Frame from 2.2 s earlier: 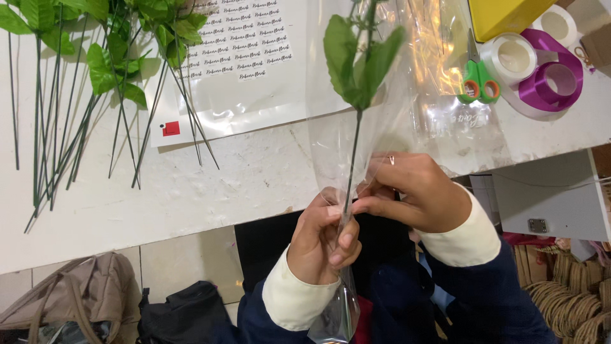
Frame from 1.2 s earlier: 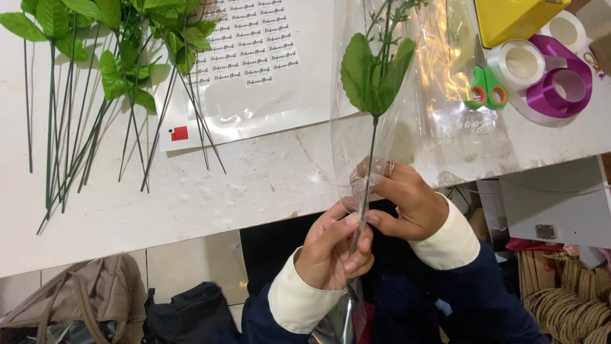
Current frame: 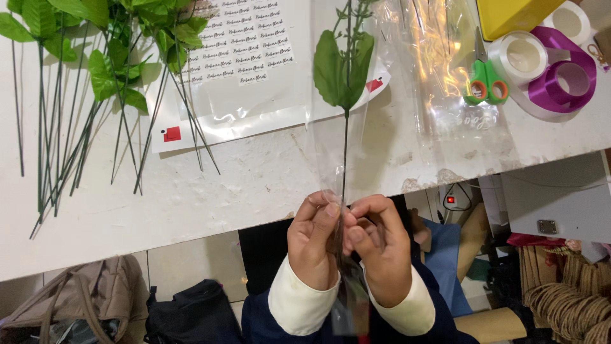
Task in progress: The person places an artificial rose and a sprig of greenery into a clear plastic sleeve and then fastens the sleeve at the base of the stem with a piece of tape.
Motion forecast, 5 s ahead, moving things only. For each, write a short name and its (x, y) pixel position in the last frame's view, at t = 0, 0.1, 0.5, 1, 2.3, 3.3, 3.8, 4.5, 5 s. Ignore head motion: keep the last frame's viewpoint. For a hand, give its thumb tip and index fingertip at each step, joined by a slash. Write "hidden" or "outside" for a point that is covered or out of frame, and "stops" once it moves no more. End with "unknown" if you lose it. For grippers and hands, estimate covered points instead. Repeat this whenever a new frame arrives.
red artificial rose with greenery in clear plastic sleeve: (347, 117) (349, 124) (355, 136) (334, 123) (256, 144) (271, 141) (280, 129) (299, 113) (288, 125)
left hand: (333, 206)/(335, 203) (336, 209)/(339, 206) (339, 213)/(341, 212) (338, 214)/(334, 213) (325, 206)/(366, 195) (320, 229)/(320, 229) (328, 233)/(325, 217) (340, 216)/(357, 210) (329, 221)/(349, 218)
right hand: (354, 226)/(357, 216) (350, 227)/(348, 206) (347, 228)/(347, 226) (346, 217)/(347, 223) (343, 249)/(340, 253) (337, 242)/(342, 246) (336, 221)/(342, 227) (347, 228)/(349, 221) (345, 239)/(350, 236)

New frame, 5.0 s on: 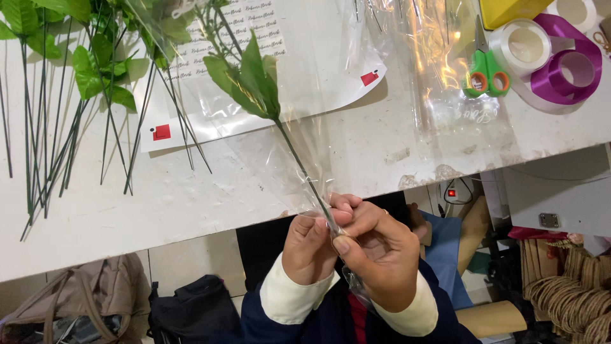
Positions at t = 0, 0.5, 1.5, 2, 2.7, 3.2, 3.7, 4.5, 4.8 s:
red artificial rose with greenery in clear plastic sleeve: (278, 122) (275, 127) (297, 124) (286, 116) (309, 162) (302, 156) (282, 168) (291, 158) (290, 160)
left hand: (323, 221)/(343, 218) (327, 224)/(339, 221) (321, 215)/(327, 219) (308, 206)/(324, 219) (228, 213)/(236, 220) (229, 199)/(248, 172) (210, 200)/(234, 173) (218, 186)/(236, 153) (215, 188)/(235, 152)
right hand: (338, 240)/(343, 237) (337, 242)/(342, 242) (326, 232)/(333, 239) (336, 227)/(331, 222) (462, 65)/(422, 32) (425, 91)/(423, 42) (412, 108)/(421, 61) (419, 100)/(381, 102) (442, 103)/(362, 104)

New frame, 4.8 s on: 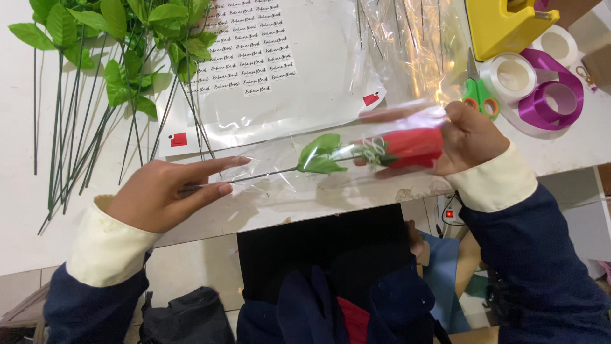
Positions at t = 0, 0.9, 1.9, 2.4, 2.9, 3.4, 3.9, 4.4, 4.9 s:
red artificial rose with greenery in clear plastic sleeve: (296, 169) (286, 172) (272, 167) (267, 165) (288, 108) (313, 151) (291, 165) (289, 167) (285, 124)
left hand: (226, 192)/(246, 160) (212, 189)/(231, 146) (230, 150)/(235, 159) (221, 149)/(228, 157) (237, 137)/(254, 131) (266, 174)/(285, 171) (288, 217)/(287, 163) (282, 211)/(278, 164) (281, 171)/(267, 134)
right hand: (432, 123)/(363, 122) (418, 149)/(340, 138) (410, 120)/(378, 121) (417, 128)/(415, 114) (390, 171)/(394, 141) (484, 53)/(535, 18) (495, 141)/(512, 102) (482, 135)/(486, 119) (413, 173)/(418, 130)

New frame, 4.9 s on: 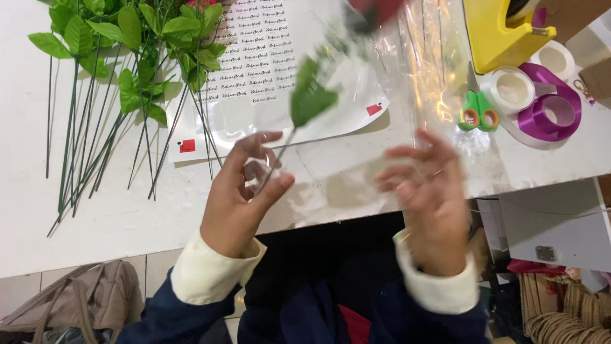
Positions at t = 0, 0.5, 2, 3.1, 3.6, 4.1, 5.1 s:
red artificial rose with greenery in clear plastic sleeve: (295, 129) (268, 110) (285, 122) (282, 141) (321, 119) (321, 118) (348, 118)
left hand: (290, 174)/(277, 139) (277, 166)/(266, 124) (256, 123)/(284, 105) (293, 169)/(271, 122) (322, 204)/(313, 186) (314, 200)/(310, 185) (328, 185)/(323, 189)
right hand: (418, 178)/(423, 137) (298, 247)/(294, 233) (308, 196)/(308, 193) (316, 196)/(315, 185) (338, 181)/(335, 178) (321, 176)/(323, 180) (337, 180)/(342, 182)

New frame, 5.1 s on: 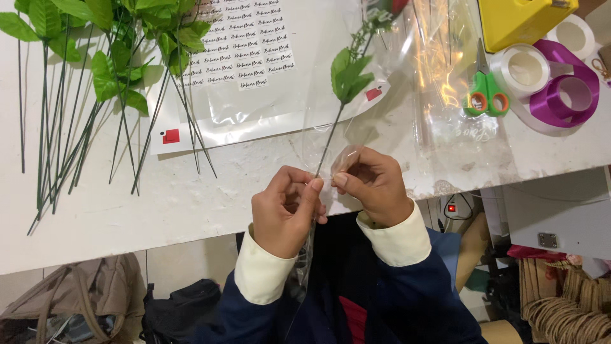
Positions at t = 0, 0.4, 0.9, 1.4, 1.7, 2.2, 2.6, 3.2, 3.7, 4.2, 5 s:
red artificial rose with greenery in clear plastic sleeve: (342, 107) (323, 106) (316, 120) (311, 131) (322, 148) (300, 135) (313, 135) (321, 131) (307, 155) (302, 159) (305, 163)
left hand: (320, 181)/(316, 185) (313, 180)/(316, 187) (298, 194)/(295, 197) (290, 204)/(289, 208) (297, 216)/(290, 218) (297, 212)/(295, 210) (297, 181)/(294, 183) (298, 191)/(302, 193) (299, 217)/(308, 224) (295, 223)/(302, 231) (214, 140)/(252, 97)
right hand: (331, 174)/(336, 175) (331, 171)/(338, 173) (331, 165)/(332, 171) (335, 160)/(334, 163) (339, 153)/(341, 164) (317, 181)/(320, 184) (329, 168)/(329, 179) (348, 187)/(346, 196) (342, 203)/(343, 212) (349, 203)/(350, 215) (351, 277)/(336, 266)

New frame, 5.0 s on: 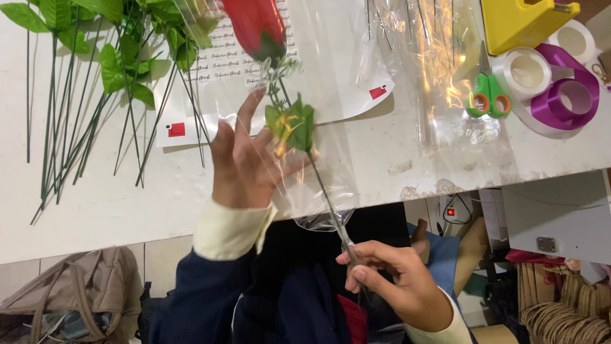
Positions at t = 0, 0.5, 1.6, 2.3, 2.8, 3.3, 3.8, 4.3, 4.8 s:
red artificial rose with greenery in clear plastic sleeve: (310, 157) (298, 166) (320, 174) (374, 23) outside outside stops
left hand: (223, 130)/(259, 91) (223, 73)/(263, 49) (252, 40)/(278, 28) (229, 10)/(289, 6) (323, 92)/(330, 88) (323, 98)/(330, 94) (323, 99)/(330, 93) (201, 61)/(180, 42) outside
right hand: (354, 271)/(339, 260) (353, 272)/(337, 266) (359, 265)/(344, 259) (405, 144)/(395, 123) outside outside (368, 139)/(364, 144) (369, 135)/(364, 139) (446, 180)/(434, 184)

